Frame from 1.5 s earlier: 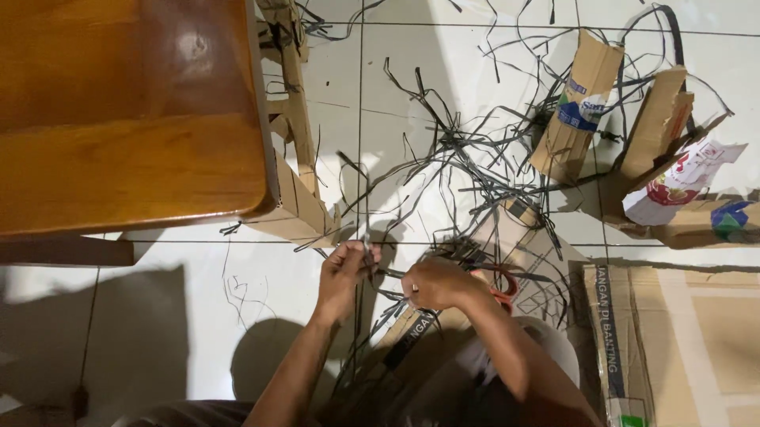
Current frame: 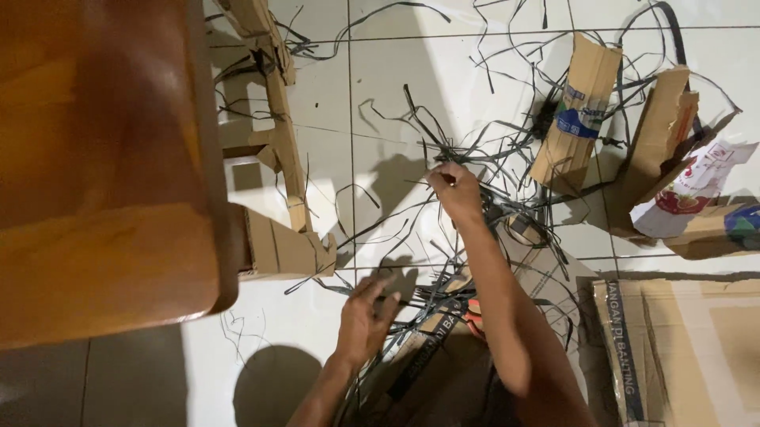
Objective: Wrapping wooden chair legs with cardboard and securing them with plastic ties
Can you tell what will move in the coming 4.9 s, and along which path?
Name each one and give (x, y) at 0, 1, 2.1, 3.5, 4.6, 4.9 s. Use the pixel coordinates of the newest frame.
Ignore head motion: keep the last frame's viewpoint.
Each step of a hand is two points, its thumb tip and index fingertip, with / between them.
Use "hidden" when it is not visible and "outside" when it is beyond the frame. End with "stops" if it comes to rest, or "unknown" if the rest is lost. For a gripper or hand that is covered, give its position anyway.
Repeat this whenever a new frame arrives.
black plastic tie: (386, 217) (337, 291) (332, 269) (310, 276) (311, 278) (302, 279)
left hand: (396, 294)/(397, 274) (310, 288)/(331, 287) (317, 291)/(278, 272) (320, 284)/(316, 263) (289, 245)/(293, 234) (282, 268)/(285, 267)
right hand: (426, 176)/(428, 174) (462, 249)/(460, 236) (430, 253)/(425, 241) (314, 285)/(315, 245) (312, 281)/(312, 240) (314, 281)/(323, 239)

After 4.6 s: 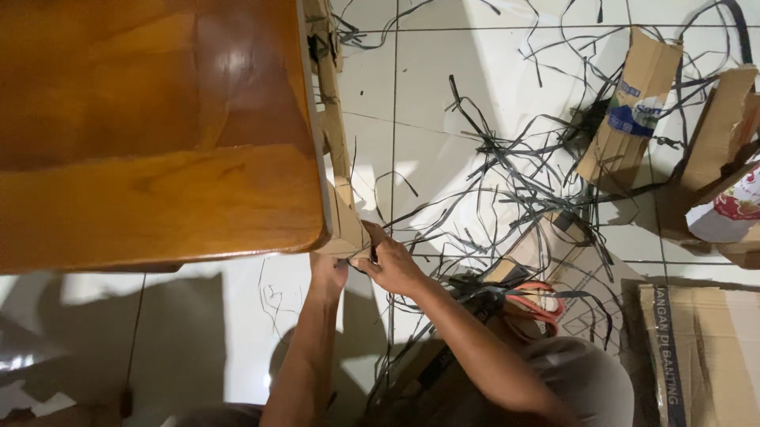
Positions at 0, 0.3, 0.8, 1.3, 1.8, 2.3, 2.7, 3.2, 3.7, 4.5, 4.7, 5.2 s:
black plastic tie: (350, 259) (343, 258) (364, 277) (362, 283) (363, 284) (355, 272) (347, 268) (338, 269) (346, 272) (341, 269) (345, 265) (348, 267)
left hand: (330, 226)/(333, 216) (321, 248)/(325, 247) (349, 270)/(352, 272) (364, 268)/(365, 273) (362, 274)/(361, 277) (360, 286)/(365, 286) (332, 276)/(341, 279) (330, 270)/(334, 278) (341, 262)/(349, 271) (345, 266)/(349, 275) (341, 264)/(345, 277) (334, 260)/(349, 268)
right hand: (353, 260)/(355, 221) (356, 260)/(367, 219) (374, 274)/(372, 269) (366, 304)/(360, 297) (369, 303)/(364, 298) (353, 268)/(354, 258) (360, 270)/(357, 264) (351, 277)/(345, 271) (359, 293)/(354, 286) (346, 279)/(337, 274) (351, 276)/(346, 276) (357, 269)/(356, 269)

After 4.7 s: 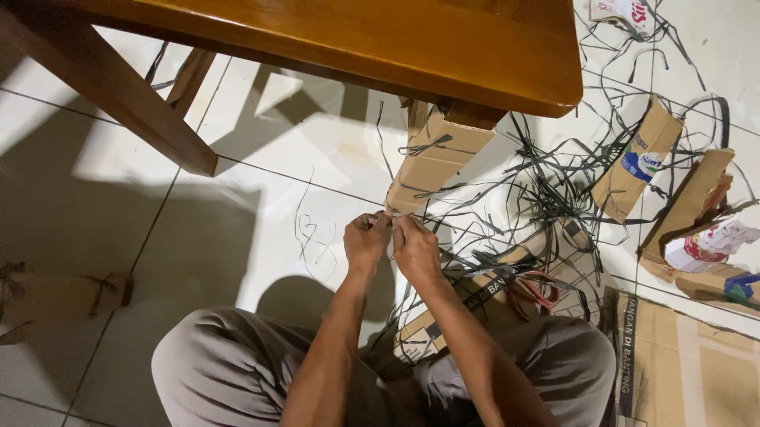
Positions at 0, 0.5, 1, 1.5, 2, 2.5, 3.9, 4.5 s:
black plastic tie: (391, 216) (392, 219) (393, 217) (393, 218) (390, 218) (391, 215) (407, 222) (414, 219)
left hand: (387, 214)/(386, 228) (384, 208)/(394, 219) (394, 206)/(398, 217) (397, 213)/(393, 217) (383, 217)/(384, 218) (370, 194)/(372, 201) (393, 215)/(397, 222) (406, 221)/(405, 224)
right hand: (396, 226)/(391, 225) (399, 223)/(395, 224) (397, 219)/(398, 222) (394, 226)/(395, 227) (397, 224)/(392, 229) (408, 227)/(406, 223) (417, 219)/(422, 224) (425, 218)/(429, 223)

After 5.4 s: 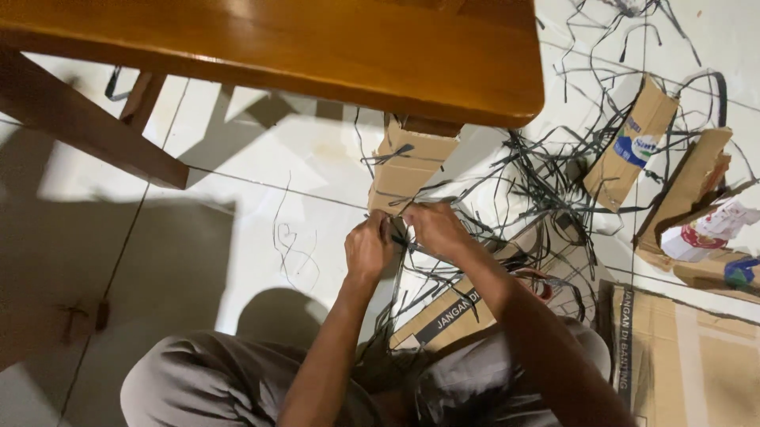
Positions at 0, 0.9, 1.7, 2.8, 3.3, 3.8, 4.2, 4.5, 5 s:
right hand: (418, 226)/(417, 232) (401, 234)/(391, 225) (401, 233)/(395, 226) (399, 230)/(398, 225) (399, 230)/(398, 227) (410, 229)/(411, 230) (406, 236)/(403, 229) (402, 243)/(397, 224) (404, 241)/(401, 218)

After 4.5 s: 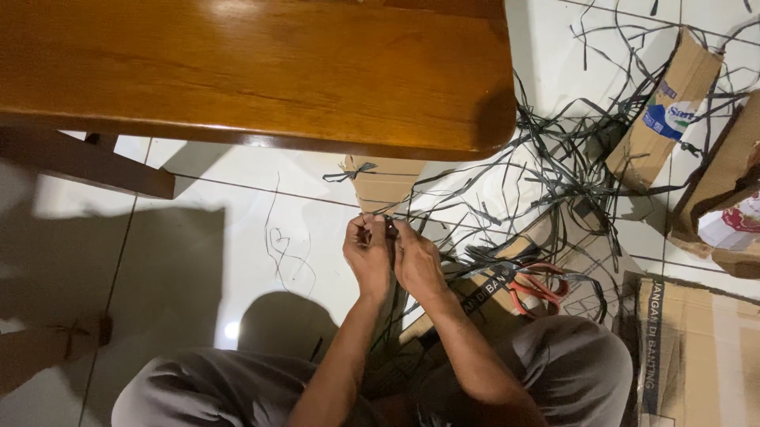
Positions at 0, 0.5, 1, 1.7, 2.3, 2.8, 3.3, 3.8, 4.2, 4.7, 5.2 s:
varnished wooden chair: (259, 81) (259, 81) (259, 81) (259, 81) (259, 81) (126, 64) (252, 31) (250, 8) outside outside outside
left hand: (380, 219)/(378, 220) (386, 218)/(381, 217) (378, 217)/(376, 217) (375, 219)/(374, 221) (386, 221)/(390, 226) (319, 209)/(310, 189) (120, 176)/(96, 103) (38, 162)/(10, 96) (54, 145)/(18, 88) outside/(22, 168) (186, 191)/(143, 158)
right hand: (398, 241)/(392, 220) (399, 240)/(394, 215) (404, 231)/(393, 234) (397, 251)/(388, 249) (391, 255)/(387, 239) (338, 185)/(402, 149) (387, 144)/(444, 108) (392, 146)/(445, 109) (387, 154)/(434, 133) (413, 146)/(462, 130) (461, 27)/outside

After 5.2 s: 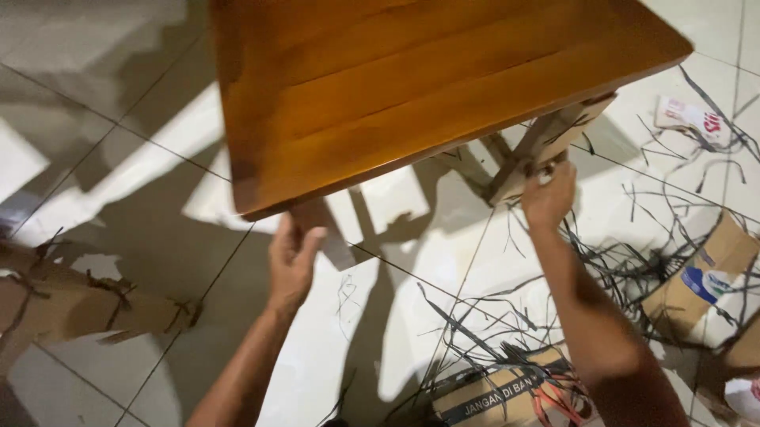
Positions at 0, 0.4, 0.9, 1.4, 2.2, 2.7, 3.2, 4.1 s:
varnished wooden chair: (422, 95) (441, 88) (426, 90) (429, 103) (387, 103) stops
folded cardboard piece with blue label: (703, 282) (703, 282) (703, 282) (703, 282) (703, 282) (703, 282) (703, 282) (686, 264)
left hand: (319, 233)/(301, 204) (338, 241)/(320, 185) (347, 240)/(339, 220) (396, 253)/(382, 241) (422, 311)/(429, 305) (484, 353)/(491, 350) (476, 324)/(476, 319) (498, 329)/(503, 321)
right hand: (535, 173)/(554, 161) (403, 242)/(402, 220) (345, 246)/(356, 233) (395, 252)/(421, 256) (442, 305)/(433, 290) (520, 367)/(518, 361) (594, 324)/(611, 318) (742, 345)/(730, 343)

